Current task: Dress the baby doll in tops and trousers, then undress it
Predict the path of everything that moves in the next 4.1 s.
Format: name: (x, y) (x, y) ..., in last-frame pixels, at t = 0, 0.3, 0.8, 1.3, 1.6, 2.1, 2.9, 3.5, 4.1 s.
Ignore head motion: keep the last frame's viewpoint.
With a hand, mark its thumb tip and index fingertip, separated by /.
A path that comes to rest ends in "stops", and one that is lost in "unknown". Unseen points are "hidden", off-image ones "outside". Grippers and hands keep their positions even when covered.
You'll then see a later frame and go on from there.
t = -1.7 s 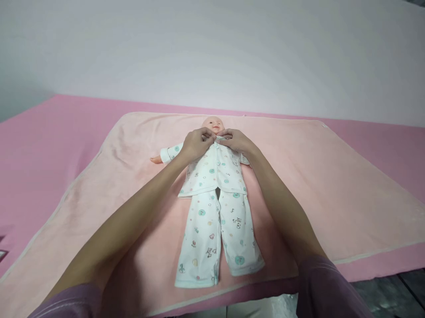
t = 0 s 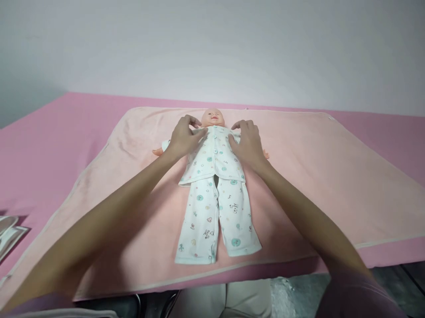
left hand: (206, 133)/(199, 129) (189, 193)/(185, 182) (202, 210)/(190, 215) (199, 245)/(203, 229) (182, 294)/(181, 254) (196, 310)/(210, 260) (205, 179)/(202, 174) (212, 160)/(207, 161) (214, 155)/(211, 157)
right hand: (233, 137)/(233, 133) (249, 194)/(249, 186) (236, 208)/(246, 212) (254, 214)/(244, 213) (255, 244)/(252, 234) (242, 298)/(232, 256) (226, 179)/(227, 180) (213, 160)/(220, 159) (213, 155)/(219, 153)

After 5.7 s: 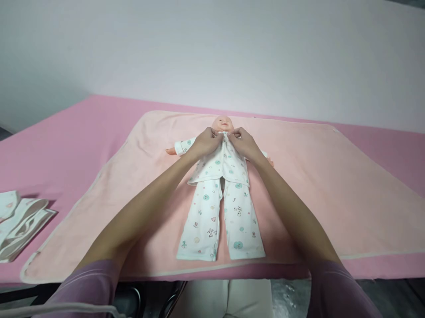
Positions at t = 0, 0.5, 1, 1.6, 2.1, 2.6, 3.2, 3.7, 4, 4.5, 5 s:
white baby top with green print: (222, 159) (222, 161) (222, 161) (223, 159) (224, 146) (188, 155) (190, 152) stops
white baby trousers with green print: (221, 218) (221, 218) (221, 218) (221, 218) (221, 218) (221, 218) (223, 204) (224, 217) (225, 229) (225, 233) outside
left hand: (223, 135)/(218, 138) (223, 136)/(221, 135) (222, 135)/(221, 133) (221, 137)/(220, 132) (219, 163)/(214, 161) (176, 152)/(168, 149) (218, 170)/(210, 158) (215, 203)/(206, 181) (216, 213)/(204, 194) (203, 253)/(205, 194) outside/(173, 313)
right hand: (227, 133)/(229, 135) (223, 134)/(227, 134) (225, 134)/(229, 135) (232, 139)/(231, 137) (230, 164)/(236, 164) (268, 167)/(271, 161) (228, 174)/(239, 165) (234, 208)/(241, 182) (235, 204)/(242, 195) (244, 259)/(243, 204) outside

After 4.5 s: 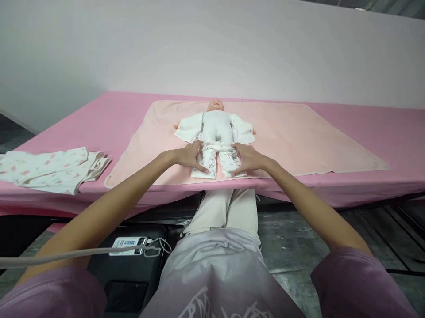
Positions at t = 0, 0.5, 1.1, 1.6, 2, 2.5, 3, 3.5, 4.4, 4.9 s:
white baby trousers with green print: (218, 160) (220, 178) (240, 80) (226, 96) hidden hidden (246, 112) (225, 137) (102, 117) (80, 137)
left hand: (206, 172)/(204, 147) (202, 180)/(192, 176) (211, 12)/(177, 33) (206, 56)/(171, 51) unknown
right hand: (231, 176)/(230, 150) (239, 182)/(242, 180) (285, 36)/(278, 29) (281, 63)/(269, 64) (274, 83)/(281, 59) unknown

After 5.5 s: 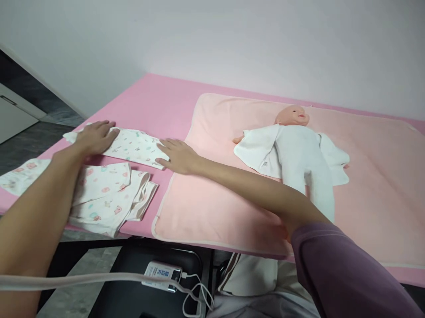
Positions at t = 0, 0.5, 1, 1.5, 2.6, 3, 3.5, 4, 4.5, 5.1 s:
baby doll: (301, 155) (301, 155) (301, 155) (301, 155) (315, 155) (295, 158) (287, 154) (285, 155) (283, 157) (288, 156)
white baby top with green print: (260, 149) (260, 149) (260, 149) (261, 152) (280, 154) (286, 160) (286, 159) (292, 152) (299, 159) (369, 176)
left hand: (115, 128)/(112, 122) (141, 129)/(136, 119) (230, 134)/(228, 122) (267, 141)/(263, 129) (257, 138)/(255, 133) (276, 129)/(263, 134) (284, 126)/(275, 105) unknown
right hand: (157, 160)/(154, 147) (173, 164)/(169, 143) (280, 128)/(279, 125) (272, 140)/(271, 129) (314, 133)/(318, 118) (282, 135)/(285, 123) (316, 147)/(308, 138) (318, 148)/(313, 140) (317, 153)/(319, 139) (317, 153)/(320, 143)

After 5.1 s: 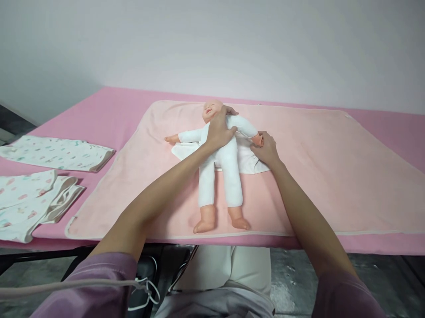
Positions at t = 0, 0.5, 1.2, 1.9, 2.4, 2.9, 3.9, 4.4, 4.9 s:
baby doll: (220, 150) (223, 147) (310, 135) (344, 150) (338, 149) stops
white baby top with green print: (247, 157) (265, 171) (265, 171) (265, 171) (265, 171) (220, 153) (220, 177) (220, 173) (223, 174)
left hand: (234, 126)/(237, 113) (202, 137)/(197, 130) (271, 135)/(261, 124) (304, 139)/(298, 133) (244, 147)/(244, 144) (182, 147)/(176, 148) (199, 171)/(198, 163) (210, 147)/(203, 145) (218, 126)/(203, 123)
right hand: (253, 145)/(255, 136) (260, 141)/(262, 137) (348, 105)/(364, 123) (365, 140)/(381, 134) (297, 186)/(297, 189) (264, 157)/(272, 161) (258, 176)/(252, 175) (236, 147)/(243, 149) (265, 125)/(270, 133)

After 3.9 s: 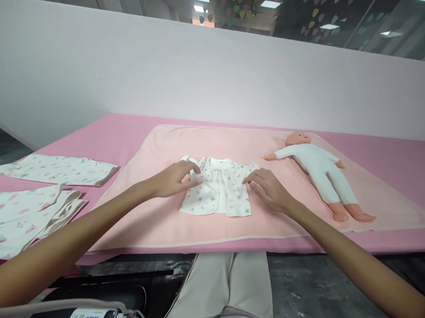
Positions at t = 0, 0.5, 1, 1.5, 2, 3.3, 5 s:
white baby top with green print: (218, 186) (216, 185) (220, 179) (230, 201) (235, 234) (270, 243) (61, 170)
left hand: (200, 181)/(198, 175) (208, 162)/(202, 161) (217, 143)/(205, 142) (231, 124)/(211, 129) (239, 150)/(207, 164) unknown
right hand: (249, 183)/(244, 183) (230, 162)/(236, 163) (247, 141)/(253, 147) (292, 118)/(321, 154) (307, 139)/(330, 180) unknown

